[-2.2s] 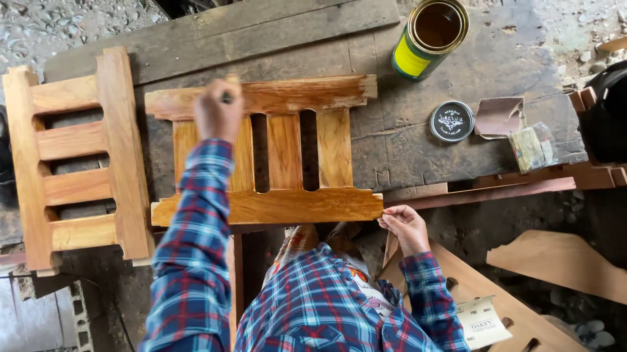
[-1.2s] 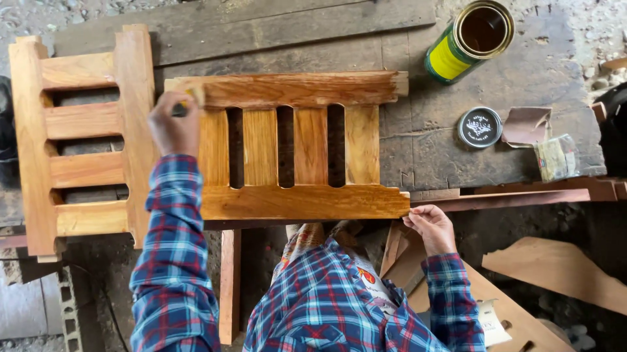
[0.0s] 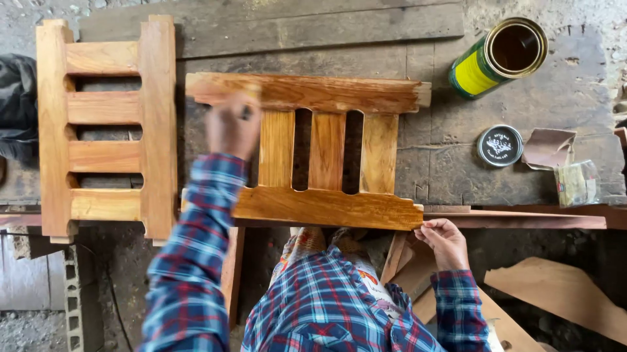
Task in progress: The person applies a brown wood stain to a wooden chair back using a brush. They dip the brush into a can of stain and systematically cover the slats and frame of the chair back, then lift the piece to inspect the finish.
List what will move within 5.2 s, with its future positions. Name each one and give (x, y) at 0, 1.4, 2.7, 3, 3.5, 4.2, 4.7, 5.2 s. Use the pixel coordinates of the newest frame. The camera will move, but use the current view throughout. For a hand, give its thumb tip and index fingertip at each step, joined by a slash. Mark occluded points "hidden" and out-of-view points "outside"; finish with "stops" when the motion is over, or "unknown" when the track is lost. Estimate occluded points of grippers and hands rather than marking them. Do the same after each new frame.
paintbrush with yellow and black handle: (249, 101) (232, 84) (322, 86) (440, 55) (550, 32) (546, 36) (562, 61) (566, 59)
green and yellow stain can: (497, 60) (497, 60) (497, 60) (503, 55) (513, 55) (516, 59) (521, 73) (515, 73)
left hand: (253, 104)/(254, 111) (229, 85)/(226, 82) (313, 85)/(308, 85) (431, 49)/(424, 51) (562, 27)/(552, 32) (558, 34)/(548, 39) (578, 67)/(574, 64) (574, 50)/(566, 55)
right hand: (423, 228)/(428, 225) (425, 228)/(431, 225) (490, 112)/(572, 81) (473, 76)/(571, 39) (484, 71)/(558, 42) (492, 73)/(563, 43) (488, 88)/(565, 57) (563, 64)/(539, 50)

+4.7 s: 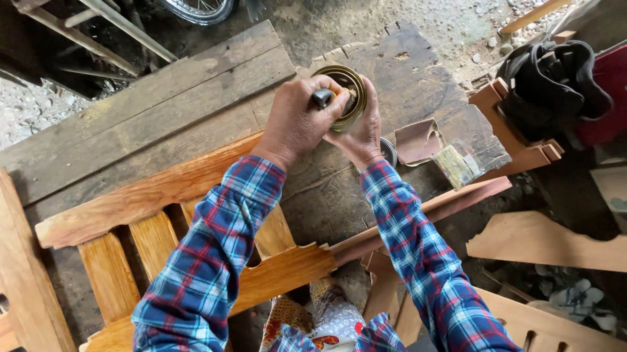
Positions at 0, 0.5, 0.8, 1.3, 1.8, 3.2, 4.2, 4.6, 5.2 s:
paintbrush with yellow and black handle: (333, 97) (334, 94) (331, 93) (327, 83) (339, 85) (336, 77) (282, 107) (210, 159) (232, 159)
left hand: (348, 98)/(346, 94) (335, 85)/(333, 91) (330, 78)/(329, 87) (333, 71)/(328, 79) (344, 78)/(334, 82) (342, 59)/(336, 72) (261, 105)/(267, 108) (187, 167)/(195, 164) (222, 156)/(220, 159)
right hand: (315, 125)/(356, 79) (359, 85)/(340, 76) (364, 81)/(336, 75) (316, 120)/(360, 77) (322, 125)/(369, 77) (322, 124)/(367, 77) (324, 129)/(373, 76) (348, 160)/(393, 122) (369, 259)/(377, 242)

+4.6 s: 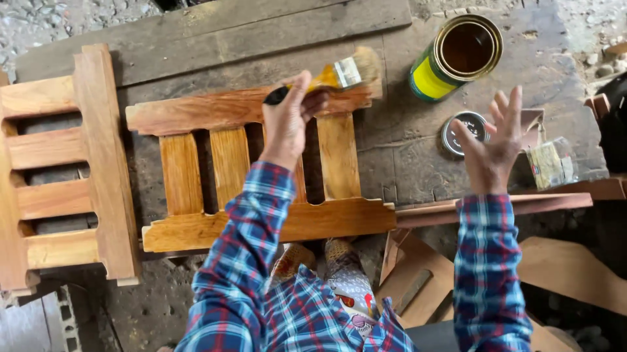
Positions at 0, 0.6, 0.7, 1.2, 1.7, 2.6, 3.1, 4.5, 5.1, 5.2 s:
paintbrush with yellow and black handle: (328, 77) (336, 88) (309, 93) (345, 90) (306, 87) (250, 89) (166, 104) (94, 133) (154, 102) (189, 112)
left hand: (308, 77)/(309, 80) (329, 82)/(324, 85) (303, 84)/(301, 89) (340, 82)/(337, 88) (303, 79)/(299, 83) (246, 80)/(243, 83) (157, 93)/(144, 97) (87, 128)/(82, 133) (159, 94)/(162, 101) (187, 100)/(181, 107)
right hand: (456, 119)/(524, 90) (429, 227)/(442, 214) (431, 225)/(442, 212) (436, 219)/(444, 206) (436, 217)/(442, 206) (424, 214)/(431, 201) (415, 222)/(421, 210) (382, 234)/(393, 224) (370, 235)/(382, 226) (372, 236)/(382, 226)

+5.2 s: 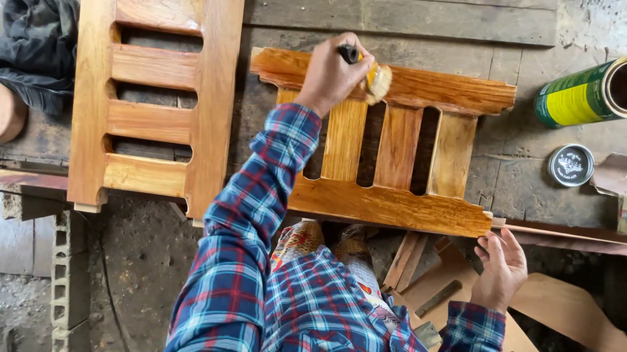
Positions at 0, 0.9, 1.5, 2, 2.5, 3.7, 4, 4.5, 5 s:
paintbrush with yellow and black handle: (366, 70) (452, 84) (443, 90) (489, 103) (450, 107) (481, 119) (475, 201) (494, 134) (524, 132)
left hand: (371, 58)/(363, 63) (456, 79)/(452, 82) (440, 88)/(445, 86) (491, 103)/(491, 103) (449, 121)/(453, 120) (478, 129)/(477, 128) (472, 216)/(475, 215) (491, 150)/(491, 143) (523, 139)/(527, 141)
right hand: (493, 236)/(503, 230) (541, 265)/(548, 257) (567, 262)/(579, 252) (520, 231)/(530, 219) (501, 230)/(497, 218) (494, 241)/(494, 230) (487, 241)/(492, 235) (486, 245)/(494, 247) (479, 256)/(489, 262)

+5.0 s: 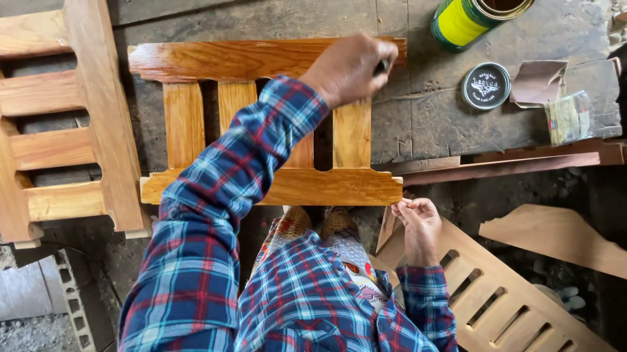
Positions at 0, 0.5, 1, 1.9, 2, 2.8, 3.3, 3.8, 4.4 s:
paintbrush with yellow and black handle: (381, 66) (353, 149) (292, 114) (286, 93) (274, 79) (355, 159) (355, 65) (303, 128) (289, 73)
stained slatted wooden chair back: (268, 124) (266, 127) (262, 125) (264, 121) (264, 118) (277, 114) (282, 113) (276, 116) (264, 123)
left hand: (384, 74)/(386, 74) (362, 162)/(360, 154) (298, 107)/(291, 112) (282, 90)/(278, 98) (268, 86)/(267, 94) (349, 172)/(349, 166) (349, 69)/(353, 67) (307, 116)/(301, 113) (287, 58)/(276, 62)
right hand: (401, 203)/(410, 207) (402, 207)/(413, 210) (405, 210)/(419, 218) (407, 206)/(421, 215) (409, 202)/(423, 211) (413, 199)/(428, 206) stops

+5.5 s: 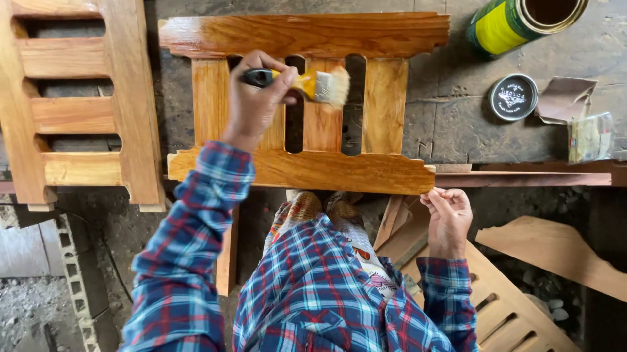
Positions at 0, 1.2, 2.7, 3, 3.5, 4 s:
paintbrush with yellow and black handle: (299, 83) (304, 32) (264, 96) (261, 75) (257, 141) (209, 73)
left hand: (293, 72)/(283, 77) (308, 38)/(306, 28) (265, 93)/(259, 97) (256, 67)/(256, 75) (249, 137)/(246, 139) (189, 61)/(191, 68)
right hand: (432, 192)/(443, 198) (442, 202)/(455, 210) (447, 211)/(450, 207) (451, 212)/(451, 208) (455, 208)/(451, 203) (447, 201)/(450, 204)

